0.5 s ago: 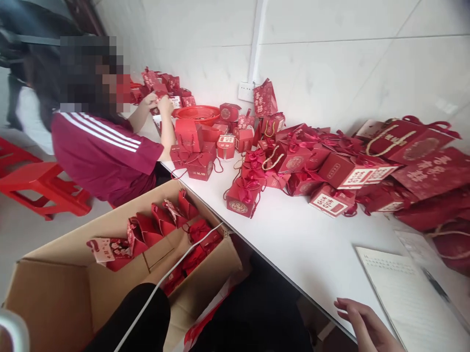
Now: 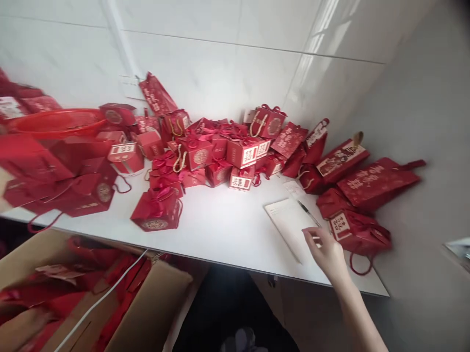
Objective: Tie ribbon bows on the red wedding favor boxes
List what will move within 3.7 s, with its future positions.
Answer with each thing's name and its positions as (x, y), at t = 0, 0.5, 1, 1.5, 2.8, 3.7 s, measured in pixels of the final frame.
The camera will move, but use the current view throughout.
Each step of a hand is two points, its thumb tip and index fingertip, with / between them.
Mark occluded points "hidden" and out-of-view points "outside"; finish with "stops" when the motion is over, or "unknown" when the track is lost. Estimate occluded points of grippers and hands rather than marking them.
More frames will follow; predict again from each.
clear pen with black grip: (308, 212) (306, 206) (316, 201) (316, 203) (303, 202) (319, 208)
right hand: (303, 230)/(301, 233) (308, 210)/(306, 207) (314, 194)/(308, 192) (296, 198)/(301, 204) (283, 204)/(291, 209) (303, 196)/(306, 196)

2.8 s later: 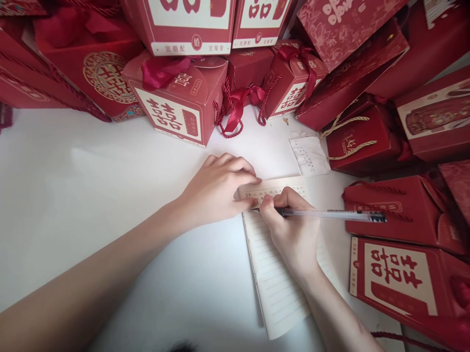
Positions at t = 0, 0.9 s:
clear pen with black grip: (323, 214) (357, 235)
left hand: (257, 198)/(258, 186) (242, 187)/(257, 185)
right hand: (268, 198)/(283, 219) (324, 190)/(330, 190)

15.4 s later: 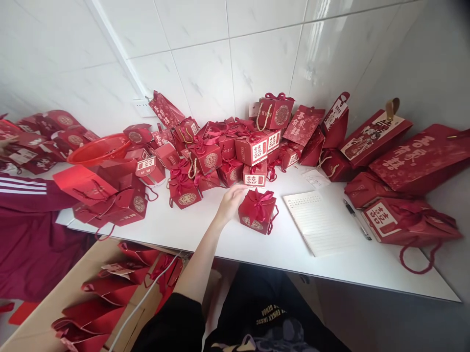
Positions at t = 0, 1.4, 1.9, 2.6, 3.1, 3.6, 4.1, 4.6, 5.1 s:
red favor box with satin ribbon and cord handle: (258, 211) (263, 220) (260, 221) (260, 226) (258, 229) (254, 225) (250, 231) (256, 231) (251, 228)
left hand: (244, 192)/(249, 190) (252, 217)/(250, 206) (254, 227)/(246, 233) (243, 225)/(240, 236) (228, 234)/(224, 246) (188, 199)/(188, 212) (232, 170)/(244, 167) (252, 220)/(251, 221) (245, 216)/(247, 221)

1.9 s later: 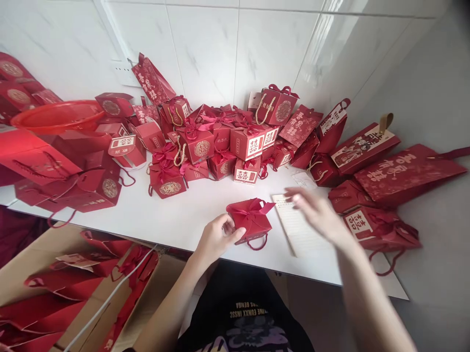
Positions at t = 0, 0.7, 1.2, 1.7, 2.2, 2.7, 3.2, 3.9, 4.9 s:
red favor box with satin ribbon and cord handle: (249, 220) (248, 225) (246, 228) (246, 226) (247, 238) (243, 231) (239, 227) (239, 222) (241, 219)
left hand: (241, 226)/(232, 231) (230, 223)/(225, 235) (212, 231)/(207, 244) (170, 190)/(168, 205) (231, 163)/(244, 160) (239, 218)/(238, 220) (233, 214)/(234, 219) (230, 212)/(233, 215) (224, 203)/(231, 205)
right hand: (282, 196)/(282, 192) (267, 217)/(269, 233) (275, 220)/(279, 233) (324, 195)/(326, 207) (280, 142)/(275, 164) (246, 219)/(244, 221) stops

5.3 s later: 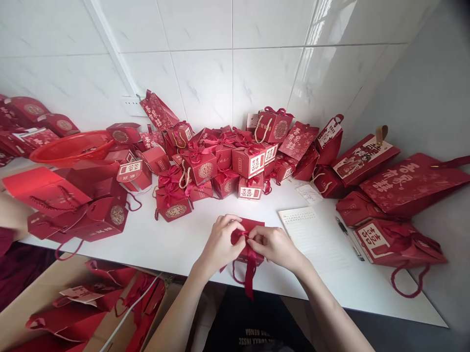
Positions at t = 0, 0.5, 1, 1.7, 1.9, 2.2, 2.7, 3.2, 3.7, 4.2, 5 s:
left hand: (239, 235)/(243, 233) (227, 222)/(233, 224) (216, 217)/(217, 226) (174, 211)/(186, 213) (203, 217)/(205, 214) (227, 243)/(227, 238) (216, 233)/(219, 230) (232, 237)/(230, 238) (223, 232)/(222, 233) (224, 230)/(225, 251) (227, 223)/(226, 222)
right hand: (250, 241)/(252, 245) (257, 238)/(257, 240) (260, 243)/(262, 244) (256, 230)/(258, 225) (257, 222)/(258, 224) (276, 216)/(278, 212) (316, 226)/(303, 237) (312, 237)/(317, 238) (325, 238)/(318, 239) (281, 243)/(278, 260) (279, 228)/(273, 229)

